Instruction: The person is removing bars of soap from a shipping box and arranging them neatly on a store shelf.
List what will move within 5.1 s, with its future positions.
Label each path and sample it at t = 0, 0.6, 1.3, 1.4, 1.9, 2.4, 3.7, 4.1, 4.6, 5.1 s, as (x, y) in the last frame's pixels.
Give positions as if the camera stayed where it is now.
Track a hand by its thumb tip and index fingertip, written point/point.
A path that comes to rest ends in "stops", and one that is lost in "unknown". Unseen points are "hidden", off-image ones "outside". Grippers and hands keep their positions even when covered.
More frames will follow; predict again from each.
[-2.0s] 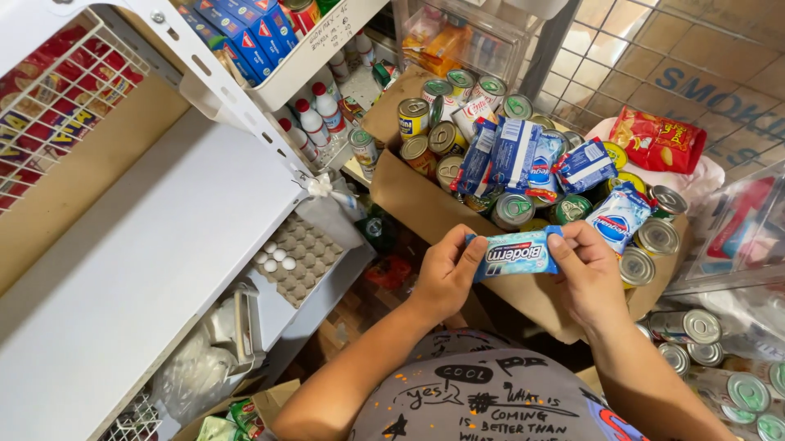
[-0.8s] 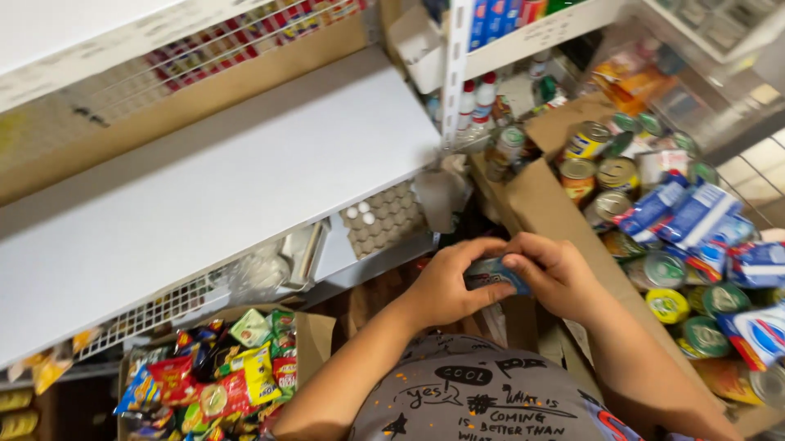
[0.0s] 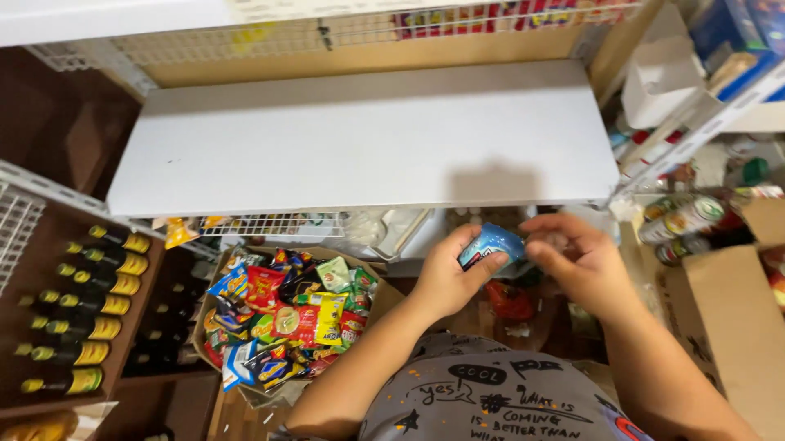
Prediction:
light blue Bioderm soap packet: (493, 247) (402, 229) (156, 140) (70, 105) outside outside outside outside outside outside
left hand: (505, 258)/(496, 239) (388, 263)/(403, 274) (207, 212)/(187, 195) (127, 192)/(79, 177) outside outside outside outside outside (41, 34)/outside
right hand: (533, 248)/(527, 230) (432, 200)/(431, 202) (201, 80)/(203, 86) (114, 30)/(127, 41) outside outside outside outside outside outside

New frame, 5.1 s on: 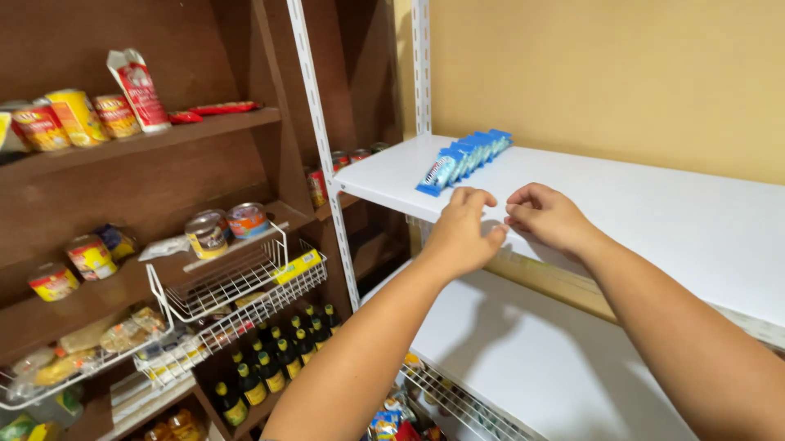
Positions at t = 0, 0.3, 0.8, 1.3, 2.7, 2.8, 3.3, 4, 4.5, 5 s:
left hand: (501, 230)/(491, 202) (609, 288)/(602, 248) outside outside unknown
right hand: (511, 209)/(509, 206) (651, 256)/(641, 248) outside outside unknown

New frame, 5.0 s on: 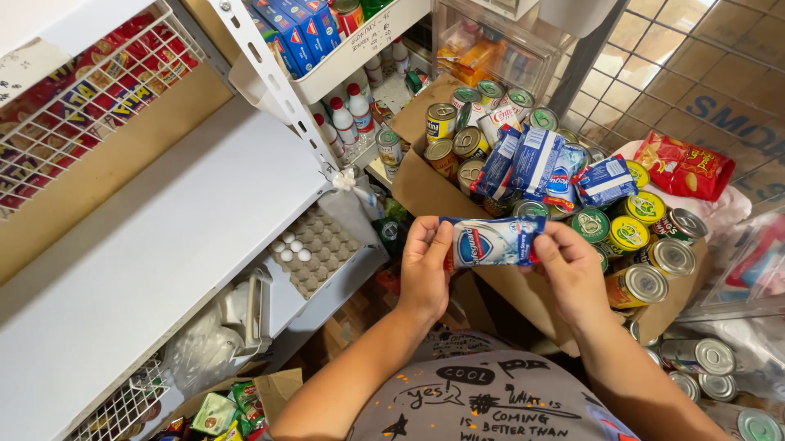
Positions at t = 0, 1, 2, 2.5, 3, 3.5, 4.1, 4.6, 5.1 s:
blue and white Safeguard soap packet: (493, 243) (495, 267) (473, 250) (456, 248) (365, 259) (276, 315) (151, 393) outside outside
left hand: (442, 226)/(447, 226) (477, 235)/(489, 248) (433, 222)/(434, 207) (414, 227)/(418, 227) (361, 258)/(349, 238) (307, 304)/(308, 288) (192, 370)/(193, 350) outside outside
right hand: (545, 237)/(533, 229) (517, 238)/(518, 248) (494, 263)/(497, 237) (515, 226)/(511, 222) (411, 207)/(404, 215) (307, 256)/(309, 255) (201, 313)/(201, 311) outside/(0, 424) outside

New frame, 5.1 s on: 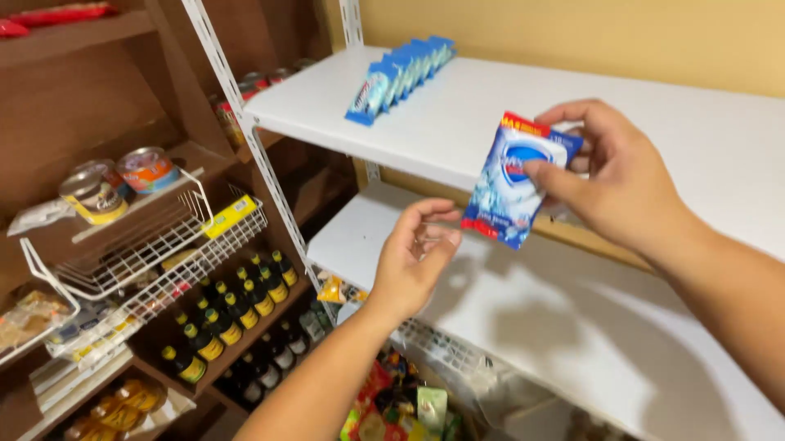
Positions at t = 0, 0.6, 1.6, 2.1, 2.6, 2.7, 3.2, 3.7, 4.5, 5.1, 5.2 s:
blue and white Safeguard soap packet: (518, 180) (461, 91) (432, 102) (421, 100) (422, 99) (421, 98) (420, 98) (427, 94) (440, 92) stops
left hand: (457, 240)/(450, 207) (456, 167)/(457, 156) (440, 137)/(426, 119) (438, 136)/(419, 117) (438, 137)/(419, 116) (437, 137)/(419, 118) (438, 137)/(418, 116) (439, 140)/(425, 110) (483, 206)/(490, 181) outside outside
right hand: (531, 173)/(540, 126) (465, 73)/(477, 56) (466, 99)/(443, 94) (462, 100)/(435, 89) (460, 101)/(435, 88) (459, 102)/(433, 88) (457, 102)/(433, 88) (458, 106)/(440, 68) (538, 178)/(519, 142) outside outside

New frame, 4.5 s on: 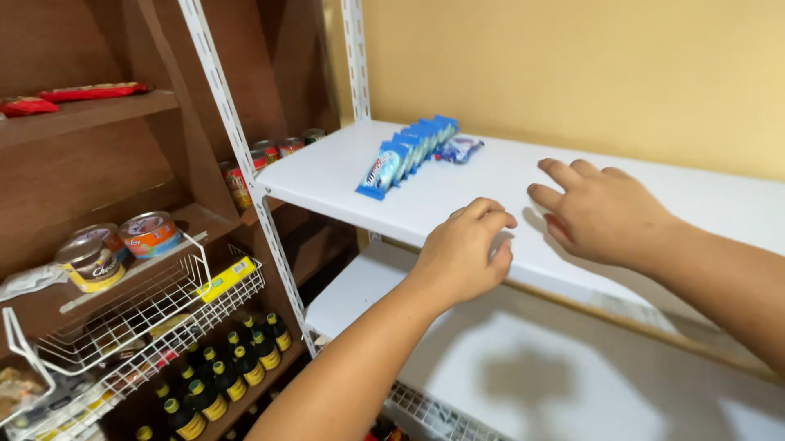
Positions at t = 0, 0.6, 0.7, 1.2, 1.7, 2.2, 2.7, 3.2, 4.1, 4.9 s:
left hand: (505, 248)/(510, 228) outside outside outside unknown
right hand: (551, 227)/(534, 197) outside outside unknown

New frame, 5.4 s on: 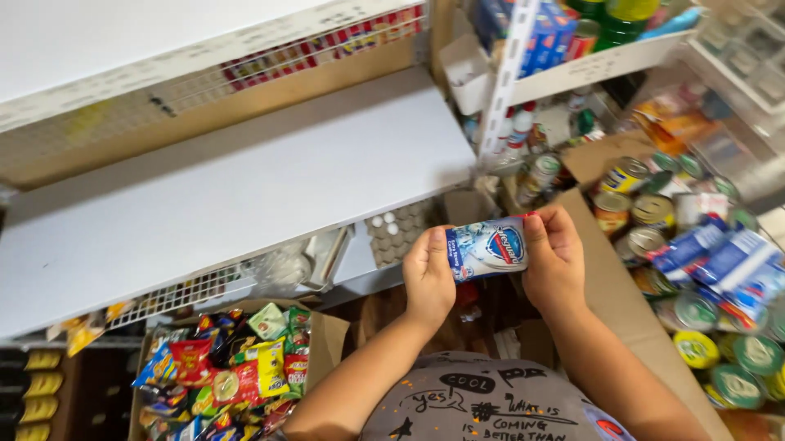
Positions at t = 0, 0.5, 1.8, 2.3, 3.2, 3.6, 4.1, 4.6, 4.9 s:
blue and white Safeguard soap packet: (487, 247) (387, 270) (228, 261) (218, 270) (224, 295) (215, 302) (11, 250) outside outside
left hand: (437, 233)/(457, 236) (390, 287)/(389, 249) (228, 266)/(227, 251) (242, 274)/(243, 260) (234, 305)/(236, 280) (222, 308)/(228, 291) (14, 295)/(18, 272) outside outside
right hand: (532, 219)/(527, 224) (385, 238)/(383, 235) (261, 243)/(264, 243) (221, 251)/(223, 238) (208, 252)/(207, 250) (180, 265)/(189, 270) outside outside outside

